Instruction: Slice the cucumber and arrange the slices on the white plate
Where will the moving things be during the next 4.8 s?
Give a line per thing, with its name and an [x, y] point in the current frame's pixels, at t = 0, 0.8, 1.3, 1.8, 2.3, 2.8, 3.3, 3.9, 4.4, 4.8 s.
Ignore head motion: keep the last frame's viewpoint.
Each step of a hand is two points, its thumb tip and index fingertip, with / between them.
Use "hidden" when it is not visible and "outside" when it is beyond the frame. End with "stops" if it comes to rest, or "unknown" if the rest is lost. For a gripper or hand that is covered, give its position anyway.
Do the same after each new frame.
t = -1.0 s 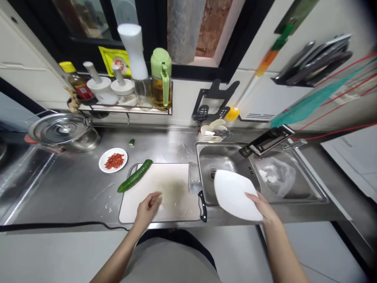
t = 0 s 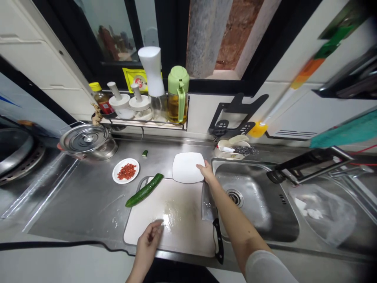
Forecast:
long green cucumber: [145, 191] [145, 191] [145, 191] [144, 189] [144, 192] [154, 212] [154, 213] [153, 217] stops
black-handled cleaver: [212, 218] [212, 218] [212, 218] [210, 216] [211, 216] [214, 229] [209, 227] [203, 221] [184, 222] [182, 224]
left hand: [161, 228]/[161, 223] [161, 225]/[162, 220] [163, 222]/[163, 216] [156, 190]/[154, 181] [153, 194]/[152, 182] [161, 222]/[166, 209] [170, 219]/[175, 210] [169, 224]/[175, 218] stops
right hand: [197, 165]/[199, 160] [196, 168]/[203, 167] [202, 171]/[208, 170] [211, 223]/[218, 221] [211, 227]/[218, 219] [213, 238]/[219, 237] [210, 237]/[212, 231] [208, 232]/[209, 230] [191, 239]/[191, 236] [189, 242]/[189, 239]

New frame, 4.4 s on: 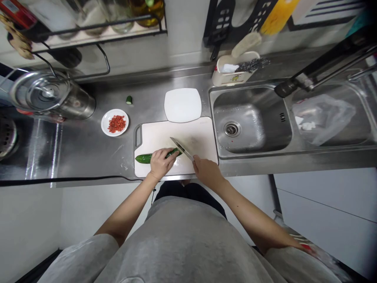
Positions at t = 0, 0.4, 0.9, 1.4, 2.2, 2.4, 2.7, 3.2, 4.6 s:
black-handled cleaver: [187, 153] [186, 155] [183, 154] [183, 154] [185, 152] [185, 152] [186, 153] hidden [195, 156]
left hand: [174, 158]/[179, 152] [174, 158]/[178, 152] [174, 158]/[178, 152] [175, 158]/[178, 152] [175, 159]/[179, 153] [175, 159]/[179, 153] [175, 159]/[179, 153] [174, 158]/[179, 153] [177, 144]/[175, 138]
right hand: [195, 163]/[195, 162] [194, 165]/[194, 164] [193, 169]/[192, 166] stops

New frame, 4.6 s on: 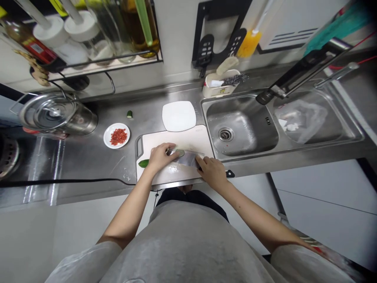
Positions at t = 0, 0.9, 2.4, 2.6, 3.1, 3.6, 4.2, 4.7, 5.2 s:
black-handled cleaver: [194, 160] [198, 160] [189, 159] [188, 159] [187, 159] [185, 162] stops
thin cucumber slice: [180, 153] [176, 143] [164, 141] stops
left hand: [177, 151]/[174, 146] [175, 143]/[175, 141] [174, 162]/[177, 157] [174, 162]/[178, 157] [175, 163]/[178, 158] [176, 165]/[178, 160] stops
right hand: [199, 169]/[197, 157] [206, 167]/[204, 158] [196, 167]/[195, 164] [195, 168]/[194, 165] [194, 169]/[193, 166] [195, 173]/[194, 170] stops

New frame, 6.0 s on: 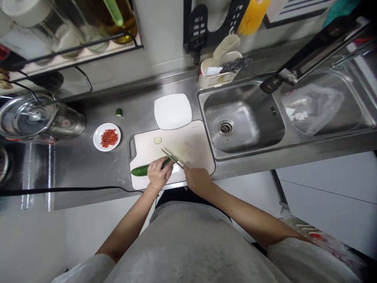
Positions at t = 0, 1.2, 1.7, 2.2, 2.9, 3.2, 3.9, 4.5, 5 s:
black-handled cleaver: [178, 162] [179, 159] [178, 157] [191, 155] [194, 155] [196, 155] [197, 151] [183, 160] [181, 161]
thin cucumber slice: hidden hidden hidden [184, 151] [173, 144] [164, 141] stops
left hand: [171, 166]/[173, 162] [171, 166]/[174, 161] [171, 166]/[173, 160] [161, 153]/[162, 146] [171, 145]/[173, 145] [160, 139]/[162, 139] [165, 156]/[167, 153] [168, 163]/[172, 158] [169, 164]/[172, 158]
right hand: [189, 174]/[187, 172] [188, 171]/[187, 169] [186, 167]/[185, 165] [202, 159]/[199, 151] [205, 160]/[202, 151] [208, 159]/[205, 151] [200, 158]/[202, 160] [190, 169]/[191, 165] [189, 171]/[190, 168]

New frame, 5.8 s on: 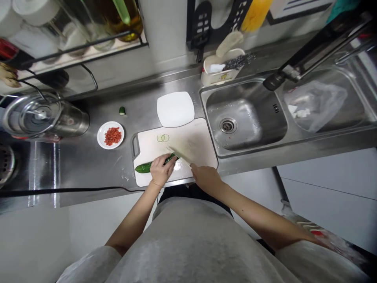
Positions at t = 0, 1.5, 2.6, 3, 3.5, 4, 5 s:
black-handled cleaver: [184, 159] [181, 157] [179, 154] [188, 154] [197, 158] [200, 158] [209, 160]
thin cucumber slice: hidden hidden hidden hidden [186, 157] [183, 150] [168, 138]
left hand: [174, 162]/[176, 157] [174, 164]/[177, 157] [173, 164]/[177, 158] [170, 158]/[173, 154] [178, 151]/[180, 147] [179, 147]/[181, 148] [166, 150]/[169, 147]
right hand: [195, 171]/[193, 169] [191, 167]/[188, 167] [188, 164]/[186, 162] [199, 159]/[197, 155] [206, 161]/[201, 153] [213, 160]/[206, 151] [210, 157]/[206, 152]

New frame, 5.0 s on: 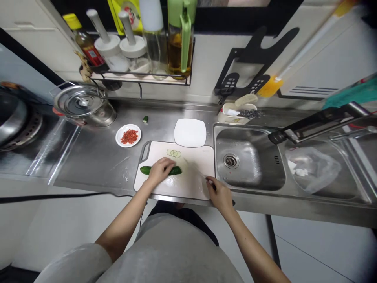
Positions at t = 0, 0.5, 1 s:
black-handled cleaver: [207, 186] [188, 176] [185, 177]
left hand: [172, 164]/[176, 162] [175, 176]/[178, 174] [175, 175]/[178, 173]
right hand: [209, 183]/[207, 178] [194, 187]/[195, 182] [192, 189]/[192, 187]

